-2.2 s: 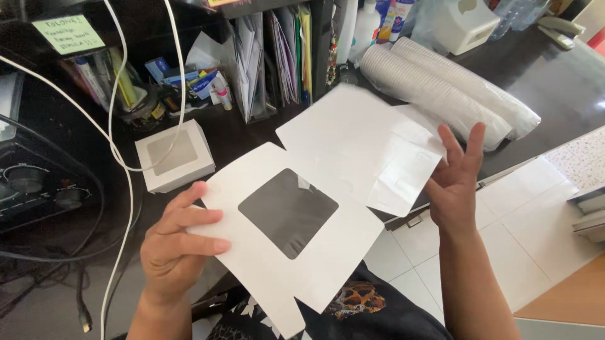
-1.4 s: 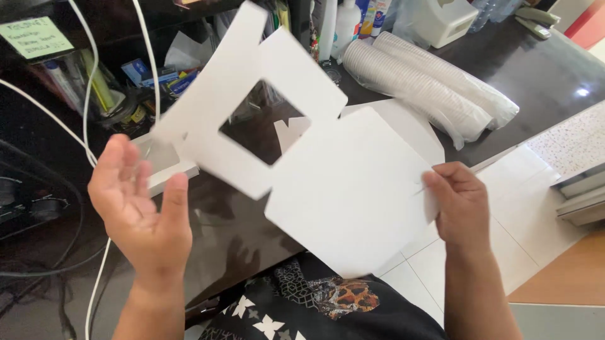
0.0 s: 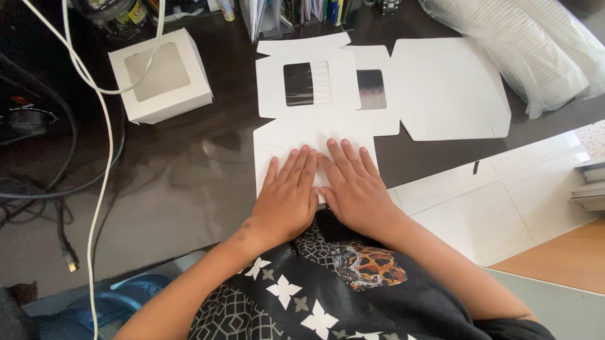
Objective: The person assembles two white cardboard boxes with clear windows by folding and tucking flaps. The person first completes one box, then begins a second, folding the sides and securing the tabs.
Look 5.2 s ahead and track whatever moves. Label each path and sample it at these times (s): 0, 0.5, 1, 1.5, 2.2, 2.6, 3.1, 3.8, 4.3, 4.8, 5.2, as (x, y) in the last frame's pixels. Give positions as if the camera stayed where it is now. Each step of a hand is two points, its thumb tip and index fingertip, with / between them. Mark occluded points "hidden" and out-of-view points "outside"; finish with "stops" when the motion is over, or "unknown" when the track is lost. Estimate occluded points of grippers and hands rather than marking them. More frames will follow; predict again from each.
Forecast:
white cardboard box blank with window: (312, 123) (315, 131) (318, 150) (325, 126) (324, 122) (321, 124) (319, 169) (324, 114) (309, 121) stops
left hand: (315, 190)/(315, 155) (289, 234)/(286, 174) (271, 263)/(285, 208) (287, 158)/(272, 151) (300, 161)/(286, 121) (285, 160)/(259, 107) (270, 228)/(274, 222) (287, 157)/(262, 139) (296, 163)/(297, 132) (314, 164)/(303, 127) (295, 161)/(282, 127)
right hand: (323, 189)/(321, 156) (368, 229)/(356, 161) (354, 206)/(342, 190) (358, 159)/(371, 152) (321, 168)/(351, 106) (352, 164)/(390, 117) (361, 193)/(350, 172) (349, 155)/(369, 137) (332, 150)/(354, 109) (340, 151)/(353, 117) (340, 160)/(372, 113)

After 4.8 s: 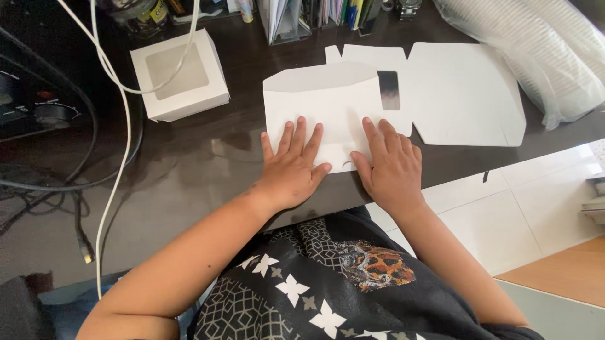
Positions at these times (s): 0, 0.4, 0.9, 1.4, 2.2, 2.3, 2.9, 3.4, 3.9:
white cardboard box blank with window: (323, 118) (323, 119) (331, 118) (309, 181) (302, 107) (298, 107) (301, 114) (305, 114) (286, 104)
left hand: (326, 165)/(316, 128) (308, 161)/(295, 127) (292, 136)/(261, 91) (286, 134)/(305, 105) (330, 243)/(325, 181) (313, 229)/(310, 194) (302, 210)/(292, 208) (302, 197)/(309, 182) (286, 192)/(294, 164)
right hand: (353, 152)/(367, 119) (352, 161)/(387, 115) (367, 162)/(387, 150) (445, 190)/(501, 177) (336, 195)/(326, 182) (333, 201)/(324, 189) (343, 201)/(340, 199) (334, 192)/(336, 176) (356, 173)/(348, 162)

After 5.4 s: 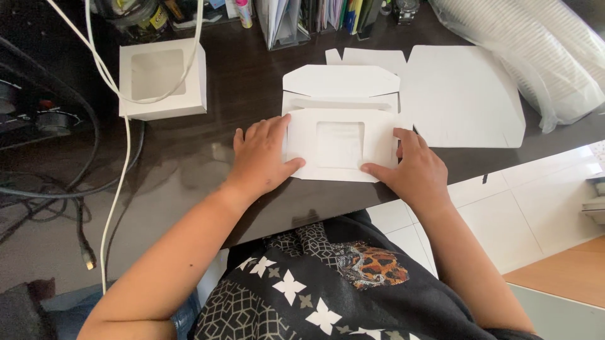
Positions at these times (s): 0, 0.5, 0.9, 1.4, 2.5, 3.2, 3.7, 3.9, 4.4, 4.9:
white cardboard box blank with window: (340, 127) (371, 135) (391, 126) (389, 134) (381, 134) (374, 138) (373, 138) (376, 137) (366, 131) (372, 130)
left hand: (299, 163)/(287, 118) (267, 148)/(202, 86) (286, 189)/(299, 167) (314, 205)/(301, 180) (320, 162)/(310, 132) (307, 169)/(307, 139) (311, 169)/(307, 139) (310, 173)/(304, 119) (315, 179)/(304, 124) (298, 159)/(291, 126)
right hand: (368, 169)/(398, 133) (381, 176)/(385, 185) (343, 177)/(338, 164) (342, 183)/(340, 177) (341, 169)/(356, 136) (329, 114)/(321, 93) (331, 114)/(330, 108) (330, 123)/(322, 120) (309, 160)/(311, 122) (318, 156)/(329, 109)

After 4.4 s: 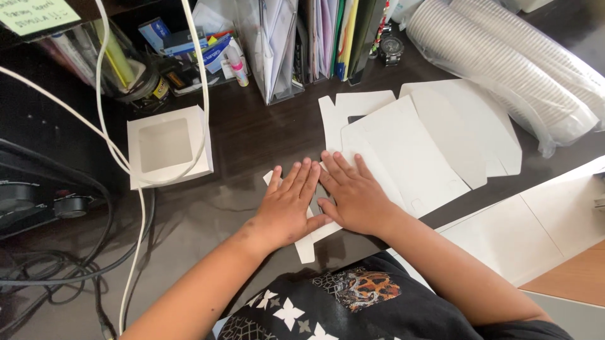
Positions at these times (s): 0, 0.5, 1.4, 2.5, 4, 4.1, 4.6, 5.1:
white cardboard box blank with window: (373, 170) (378, 168) (387, 160) (380, 171) (357, 189) (356, 191) (353, 199) (351, 201)
left hand: (329, 222)/(313, 168) (310, 203)/(300, 171) (286, 196)/(288, 194) (298, 243)/(299, 229) (317, 218)/(315, 213) (315, 219)/(311, 213) (317, 230)/(311, 224) (317, 234)/(308, 236)
right hand: (321, 203)/(319, 166) (330, 198)/(335, 152) (331, 196)/(334, 150) (331, 218)/(339, 215) (347, 256)/(349, 212) (346, 248)/(350, 213) (342, 259)/(345, 223) (340, 218)/(345, 199)

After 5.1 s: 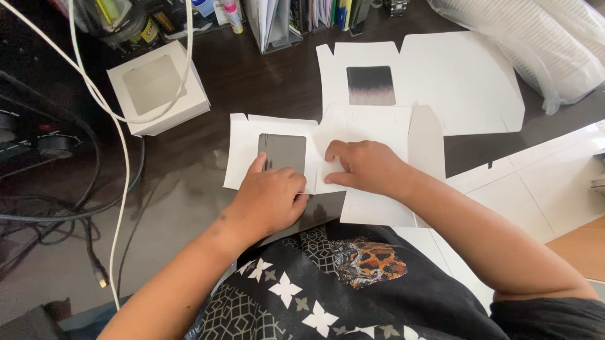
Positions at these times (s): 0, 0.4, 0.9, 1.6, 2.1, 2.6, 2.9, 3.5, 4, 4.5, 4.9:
white cardboard box blank with window: (340, 161) (339, 165) (340, 166) (340, 161) (339, 159) (331, 155) (318, 156) (311, 160) (309, 166) (303, 169) (297, 168)
left hand: (304, 193)/(296, 196) (322, 204)/(325, 188) (329, 188)/(328, 176) (329, 186)/(330, 166) (328, 184)/(328, 138) (310, 177)/(307, 137) (300, 177)/(301, 139) (305, 177)/(302, 135) (314, 183)/(324, 135) (313, 184)/(317, 186) (331, 197)/(314, 194)
right hand: (329, 178)/(335, 159) (337, 140)/(335, 111) (334, 133)/(335, 114) (329, 140)/(332, 133) (342, 177)/(324, 157) (375, 130)/(369, 97) (348, 128)/(349, 99) (350, 151)/(339, 128) (339, 172)/(337, 137) (354, 230)/(352, 192) (365, 194)/(366, 192)

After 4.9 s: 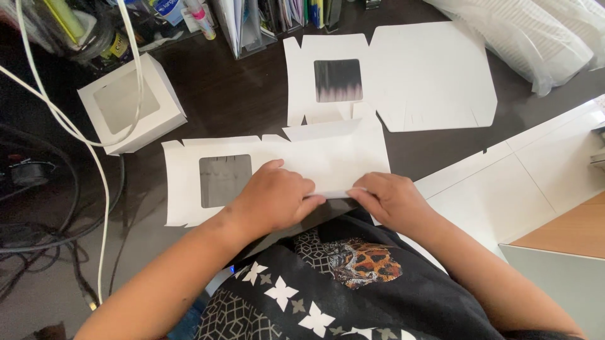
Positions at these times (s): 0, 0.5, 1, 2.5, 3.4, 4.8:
white cardboard box blank with window: (284, 173) (281, 175) (277, 176) (270, 183) (270, 179) (348, 123)
left hand: (319, 201)/(303, 197) (322, 195)/(333, 182) (330, 203)/(342, 181) (337, 213)/(357, 182) (337, 211)/(349, 174) (282, 190)/(261, 161)
right hand: (354, 195)/(355, 192) (348, 177)/(358, 172) (375, 207)/(374, 195) (374, 137)/(365, 136) (351, 168)/(350, 130) (516, 134)/(499, 136)

